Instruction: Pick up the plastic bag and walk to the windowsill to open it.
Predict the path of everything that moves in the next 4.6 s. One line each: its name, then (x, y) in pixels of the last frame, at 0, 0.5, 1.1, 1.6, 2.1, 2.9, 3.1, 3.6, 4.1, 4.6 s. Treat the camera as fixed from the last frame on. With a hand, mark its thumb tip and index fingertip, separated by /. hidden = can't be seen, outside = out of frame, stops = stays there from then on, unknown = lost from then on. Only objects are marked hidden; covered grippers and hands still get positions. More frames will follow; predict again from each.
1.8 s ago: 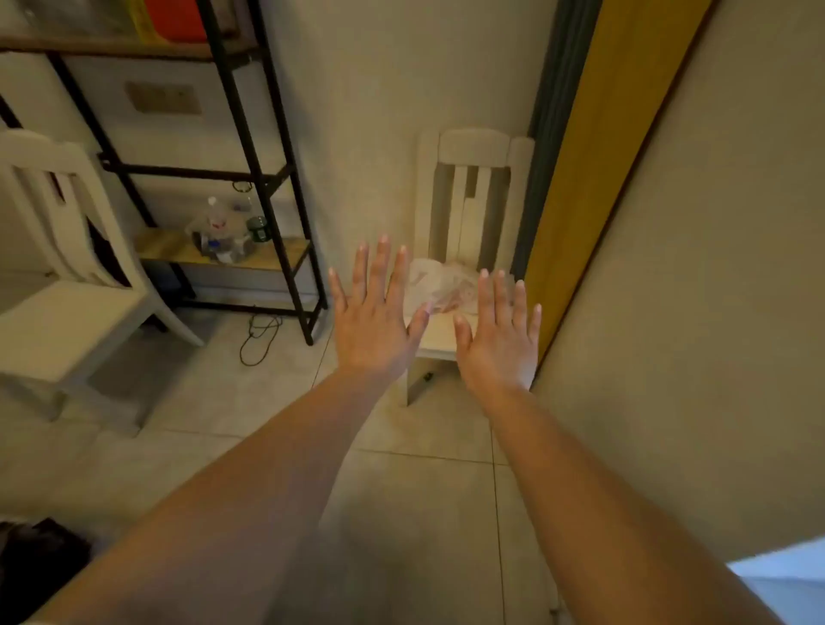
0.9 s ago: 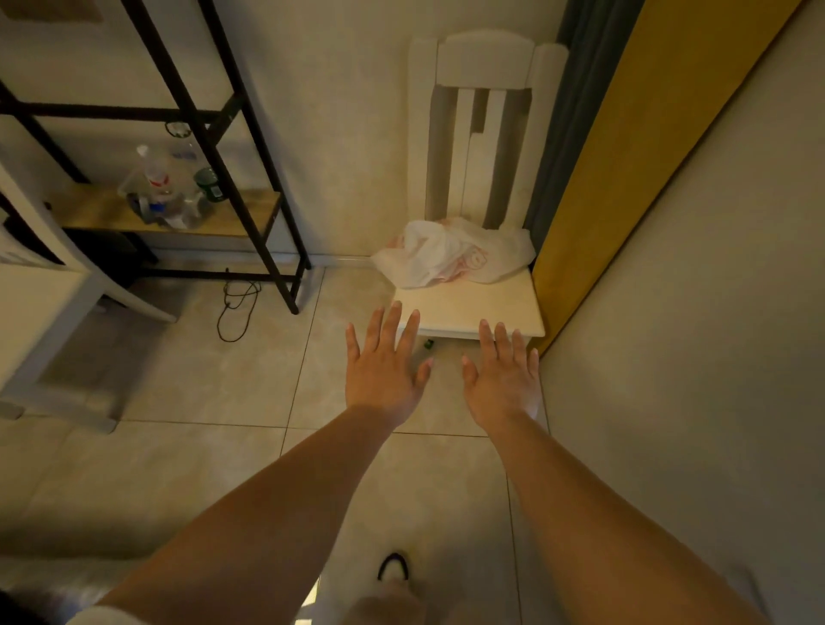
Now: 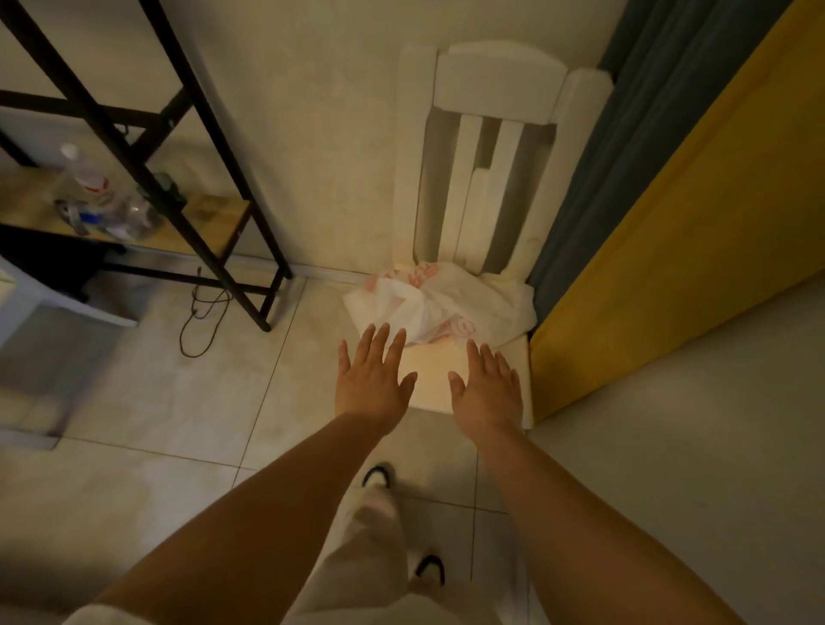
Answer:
white plastic bag with red print: (441, 304) (441, 304) (442, 307) (446, 313) (456, 329) (429, 414) (441, 437) outside outside outside
left hand: (415, 363)/(400, 321) (413, 302)/(413, 274) (433, 287)/(433, 286) (427, 318)/(427, 320) (469, 283)/(458, 260) (452, 347)/(492, 301) (473, 385)/(502, 383) outside/(498, 624) outside unknown
right hand: (454, 366)/(472, 336) (448, 316)/(456, 306) (457, 313)/(456, 302) (470, 283)/(460, 288) (504, 255)/(499, 260) (489, 374)/(502, 366) (497, 430)/(503, 411) outside unknown

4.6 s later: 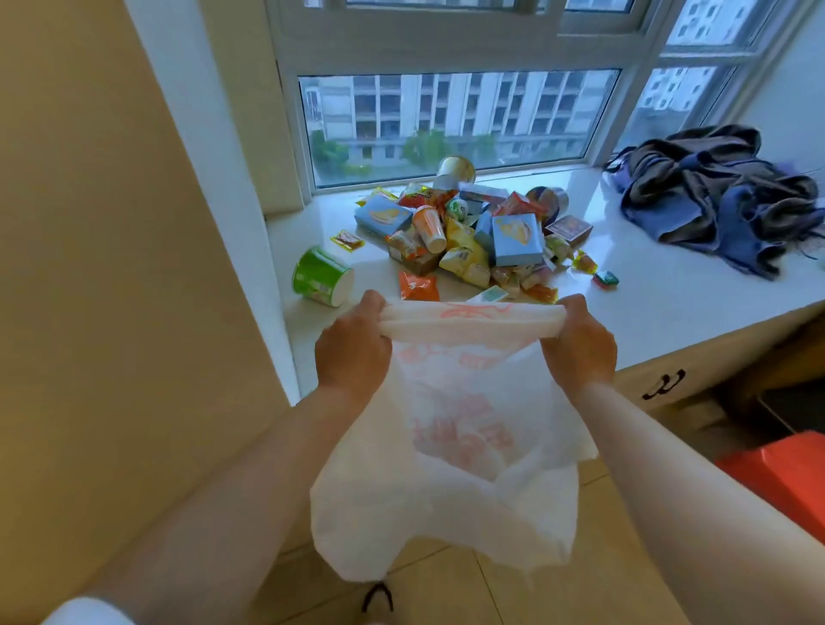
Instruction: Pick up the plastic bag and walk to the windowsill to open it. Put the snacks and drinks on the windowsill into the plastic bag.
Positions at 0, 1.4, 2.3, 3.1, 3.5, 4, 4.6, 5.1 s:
white plastic bag with red print: (451, 432) (439, 409) (427, 420) stops
white and green milk carton: (490, 296) (490, 296) (490, 296) (493, 301) (500, 296) (497, 300) (486, 249) (422, 309)
flat pale yellow snack packet: (528, 320) (528, 320) (528, 320) (515, 314) (529, 298) (524, 308) (527, 276) (451, 323)
amber snack sachet: (540, 292) (540, 292) (540, 292) (540, 292) (538, 290) (532, 299) (528, 282) (457, 329)
left hand: (368, 326)/(378, 308) (408, 324)/(429, 308) (466, 286)/(461, 292) (493, 312)/(484, 288) (498, 304)/(492, 286) (495, 307)/(492, 289) (496, 257)/(478, 243) (435, 314)/(417, 297)
right hand: (552, 325)/(561, 311) (473, 363)/(465, 343) (503, 313)/(509, 306) (527, 320)/(528, 314) (536, 301)/(535, 300) (532, 309)/(531, 309) (512, 283)/(518, 277) (455, 328)/(448, 316)

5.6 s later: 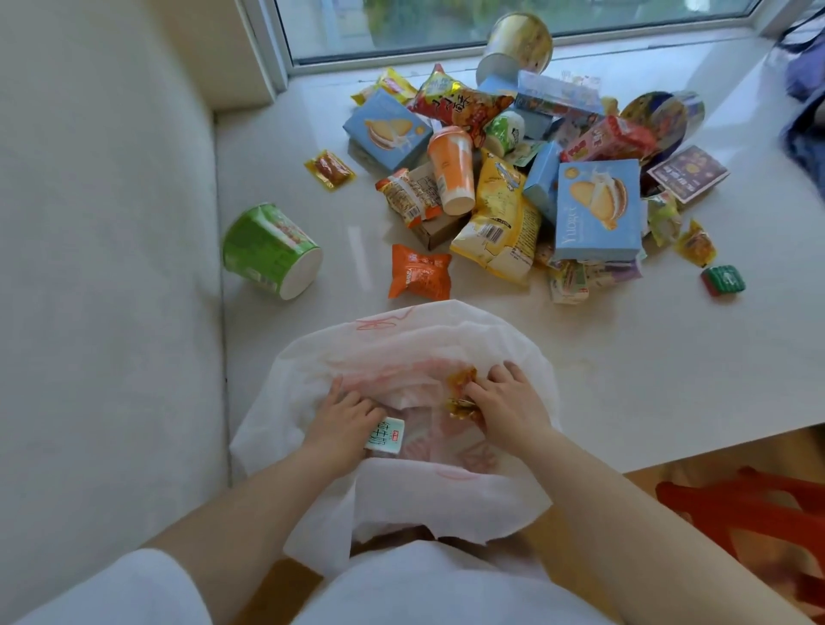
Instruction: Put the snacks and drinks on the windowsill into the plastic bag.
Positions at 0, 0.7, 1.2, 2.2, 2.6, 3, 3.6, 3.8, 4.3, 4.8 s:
green instant noodle cup: (272, 251) (272, 251) (267, 244) (285, 235) (284, 237) (287, 257) (337, 333) (386, 390) (386, 369) (371, 343)
orange snack pouch: (420, 272) (420, 272) (410, 271) (380, 235) (375, 261) (397, 269) (463, 365) (461, 344) (468, 341) (426, 380)
clear snack packet with orange ends: (407, 196) (407, 196) (407, 196) (405, 183) (394, 211) (381, 281) (457, 387) (456, 372) (474, 376) (441, 332)
left hand: (377, 440)/(387, 405) (395, 400)/(376, 383) (327, 262)/(303, 218) (330, 238)/(309, 205) (331, 237)/(310, 208) (320, 263)/(289, 234) (351, 359)/(305, 302) (390, 414)/(365, 347) (393, 399)/(381, 334) (394, 380)/(369, 323)
right hand: (489, 436)/(477, 411) (446, 370)/(460, 358) (415, 284)/(420, 247) (370, 233)/(388, 207) (376, 253)/(378, 233) (378, 272)/(396, 260) (450, 380)/(438, 367) (449, 359)/(451, 349) (459, 356)/(469, 342) (429, 399)/(425, 336)

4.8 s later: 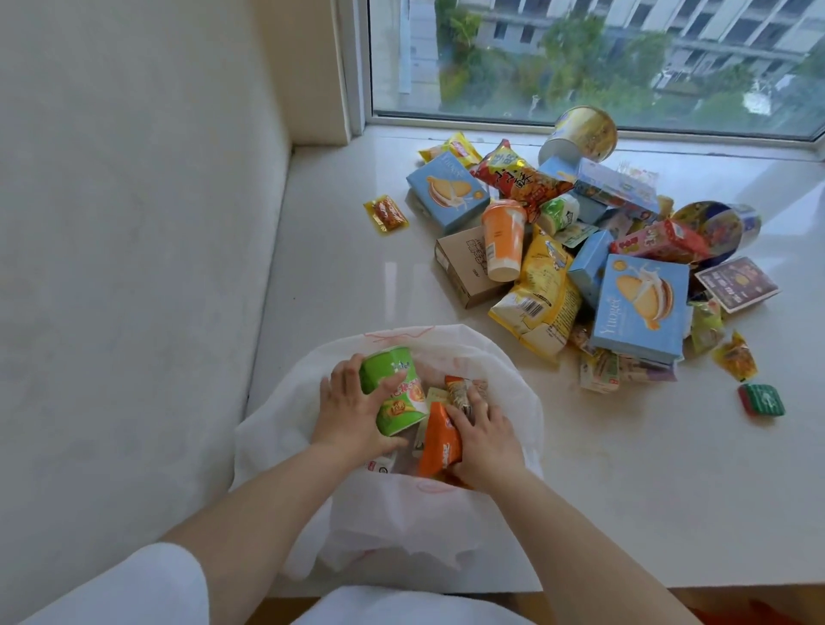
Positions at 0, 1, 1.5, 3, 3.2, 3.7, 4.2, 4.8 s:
orange snack pouch: (440, 439) (453, 460) stops
clear snack packet with orange ends: (464, 394) (475, 409) stops
small yellow sachet with red filling: (385, 214) (385, 214) (385, 206) (422, 197) (407, 210) (377, 312) (392, 426) (416, 443)
light blue biscuit box: (447, 189) (447, 189) (447, 189) (427, 194) (412, 204) (395, 299) (409, 422) (434, 442)
orange milk tea cup: (504, 240) (502, 223) (494, 216) (490, 221) (481, 231) (489, 314) (485, 401) (505, 410)
left hand: (411, 436)/(397, 373) (418, 241)/(405, 228) (397, 213)/(365, 197) (436, 187)/(421, 201) (420, 202)/(408, 204) (394, 301)/(376, 293) (408, 428)/(381, 402) (418, 443)/(421, 392)
right hand: (441, 462)/(448, 396) (490, 240)/(517, 209) (481, 238)/(506, 198) (484, 246)/(514, 203) (476, 258)/(506, 213) (467, 347)/(510, 297) (470, 440)/(505, 391) (490, 447)/(529, 396)

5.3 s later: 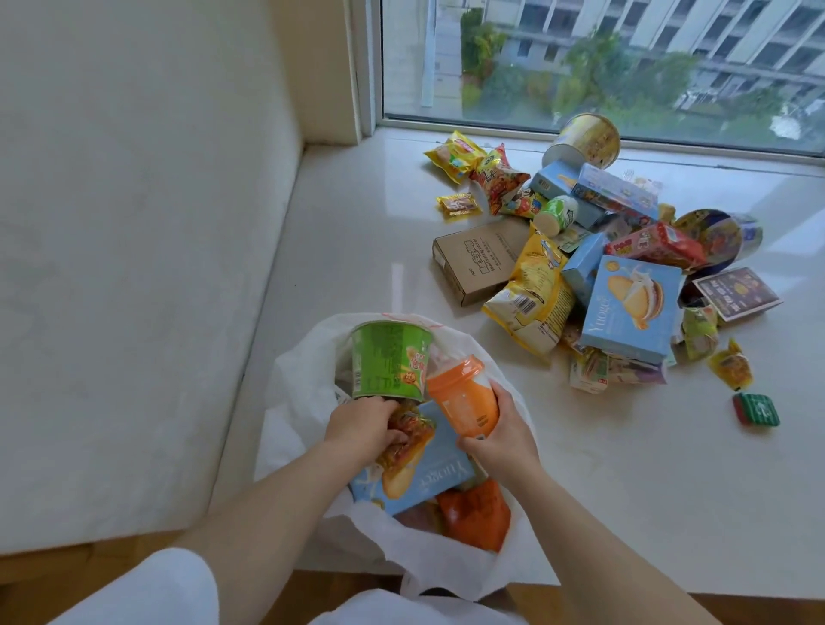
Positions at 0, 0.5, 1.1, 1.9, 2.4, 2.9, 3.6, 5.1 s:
white plastic bag with red print: (393, 457) (408, 459) (403, 453) (427, 428) (435, 453) (429, 457) stops
small yellow sachet with red filling: (404, 438) (402, 510) (402, 510) (402, 510) (402, 510) (402, 510) hidden hidden
light blue biscuit box: (412, 460) (445, 443) stops
orange milk tea cup: (464, 398) (373, 432) (365, 525) stops
yellow chip bag: (532, 296) (532, 296) (532, 296) (532, 296) (532, 296) (532, 296) (537, 299) (425, 370)
light blue biscuit box: (632, 308) (632, 308) (632, 308) (632, 308) (632, 308) (630, 307) (607, 317) (523, 403)
left hand: (409, 428)/(397, 406) (269, 470)/(278, 430) (237, 421)/(245, 424) (263, 348)/(259, 363) (397, 325)/(407, 289) (515, 294)/(506, 273) (563, 290)/(535, 291) (393, 360)/(400, 348)
right hand: (455, 438)/(484, 375) (362, 475)/(386, 399) (438, 421)/(448, 397) (588, 379)/(607, 371) (482, 344)/(477, 333) (613, 311)/(641, 298) (633, 297)/(646, 309) (546, 391)/(536, 368)

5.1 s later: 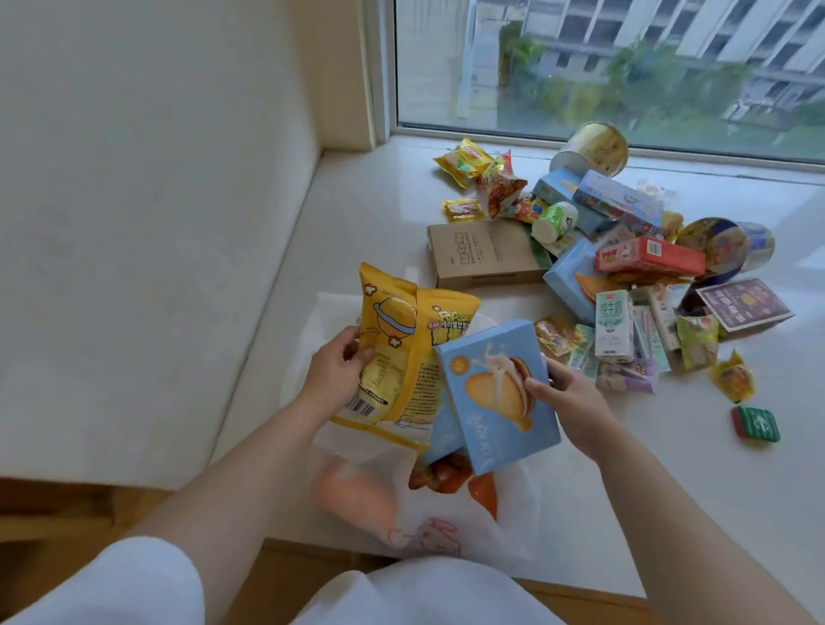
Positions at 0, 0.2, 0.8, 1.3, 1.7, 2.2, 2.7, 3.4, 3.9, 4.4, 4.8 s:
white plastic bag with red print: (419, 464) (419, 464) (419, 464) (424, 432) (420, 425) (397, 431) (358, 353) stops
yellow chip bag: (405, 357) (406, 370) (421, 371) (395, 354) stops
light blue biscuit box: (499, 396) (492, 402) (446, 427) (434, 424) (417, 407) (371, 448) (390, 417) stops
light blue biscuit box: (580, 277) (580, 277) (580, 277) (580, 277) (580, 277) (580, 277) (580, 277) (572, 276) (571, 282) (572, 274) (553, 249)
red and pink snack box: (650, 256) (650, 256) (650, 256) (650, 256) (650, 256) (650, 256) (650, 256) (650, 256) (634, 260) (637, 257) (666, 243)
left hand: (372, 345)/(379, 334) (378, 353)/(386, 346) (379, 366)/(388, 379) (338, 435)/(359, 417) (309, 469)/(321, 470) (315, 410)/(312, 429) (514, 324)/(516, 303) (586, 295)/(580, 303) (579, 287)/(579, 301) (581, 279)/(566, 288) (562, 251)/(535, 257)
right hand: (512, 380)/(512, 361) (514, 398)/(510, 370) (454, 414)/(467, 382) (438, 423)/(455, 382) (420, 406)/(439, 362) (365, 450)/(375, 384) (520, 361)/(521, 360) (663, 303)/(666, 294) (644, 279)/(663, 248) (647, 264)/(663, 263) (657, 258)/(671, 253)

